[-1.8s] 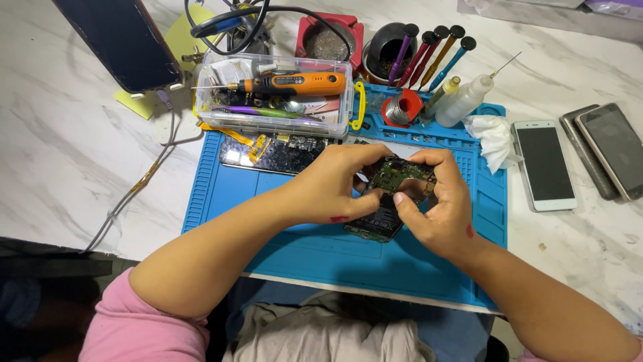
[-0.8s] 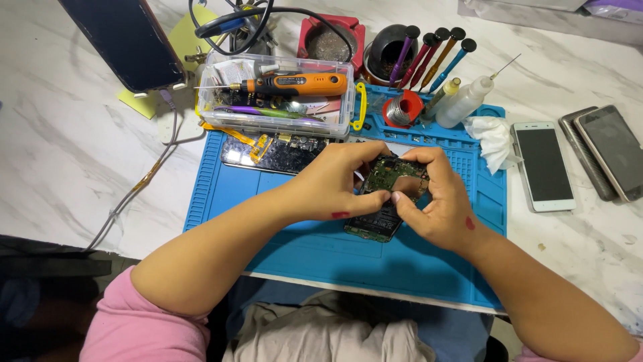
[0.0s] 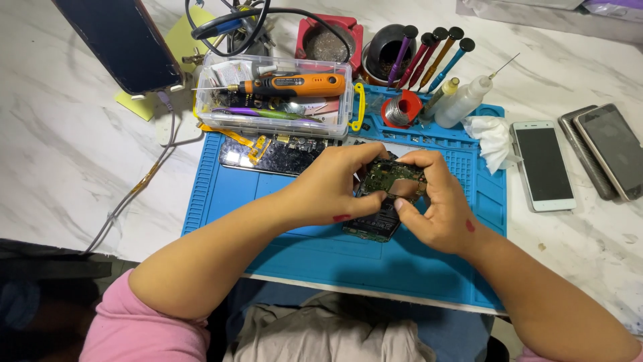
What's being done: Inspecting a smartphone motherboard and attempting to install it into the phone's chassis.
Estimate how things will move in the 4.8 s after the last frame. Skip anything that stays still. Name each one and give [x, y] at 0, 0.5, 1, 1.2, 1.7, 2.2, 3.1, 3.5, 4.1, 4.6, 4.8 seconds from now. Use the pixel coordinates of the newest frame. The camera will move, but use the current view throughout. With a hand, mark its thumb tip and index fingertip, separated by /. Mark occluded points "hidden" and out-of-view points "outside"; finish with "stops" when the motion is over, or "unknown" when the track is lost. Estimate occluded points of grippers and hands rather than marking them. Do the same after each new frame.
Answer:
left hand: [384, 193]/[392, 168] [383, 194]/[401, 159] [383, 195]/[399, 159] [387, 201]/[400, 168] [389, 196]/[388, 185] [377, 187]/[371, 180] [386, 187]/[363, 189] [386, 183]/[366, 181] [385, 182]/[366, 179] [388, 180]/[364, 181] [390, 182]/[359, 184]

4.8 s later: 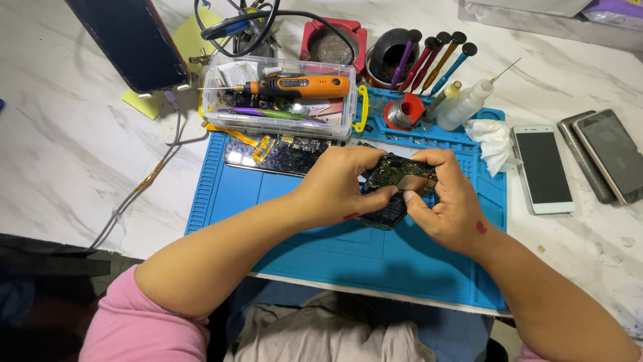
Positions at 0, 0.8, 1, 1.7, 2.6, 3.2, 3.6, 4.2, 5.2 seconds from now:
opened black smartphone with exposed green motherboard: [394, 191] [412, 164] [408, 166] [398, 158] [405, 157] [406, 159] stops
left hand: [394, 182]/[363, 184] [403, 196]/[412, 136] [405, 211]/[415, 137] [404, 197]/[398, 120] [406, 209]/[401, 119] [406, 210]/[401, 119] [412, 215]/[408, 118] stops
right hand: [410, 192]/[412, 160] [414, 165]/[427, 145] [419, 174]/[435, 145] [399, 182]/[405, 147] [409, 186]/[424, 132] [409, 190]/[428, 136] [412, 197]/[435, 142] stops

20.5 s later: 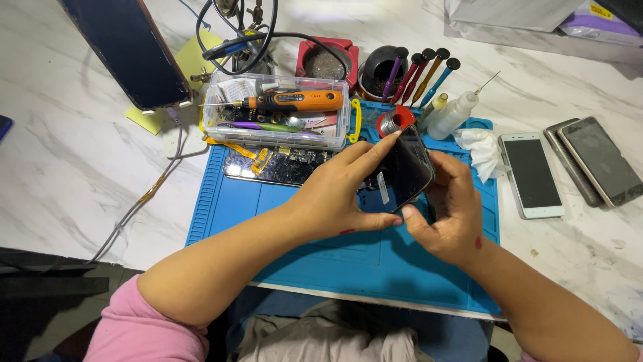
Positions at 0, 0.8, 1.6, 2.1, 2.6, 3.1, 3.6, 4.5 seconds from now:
right hand: [405, 205]/[428, 151] [403, 208]/[429, 154] [403, 209]/[429, 155] [404, 208]/[428, 152] [411, 201]/[436, 137] [408, 200]/[426, 137] [402, 202]/[423, 143] [408, 207]/[429, 149]

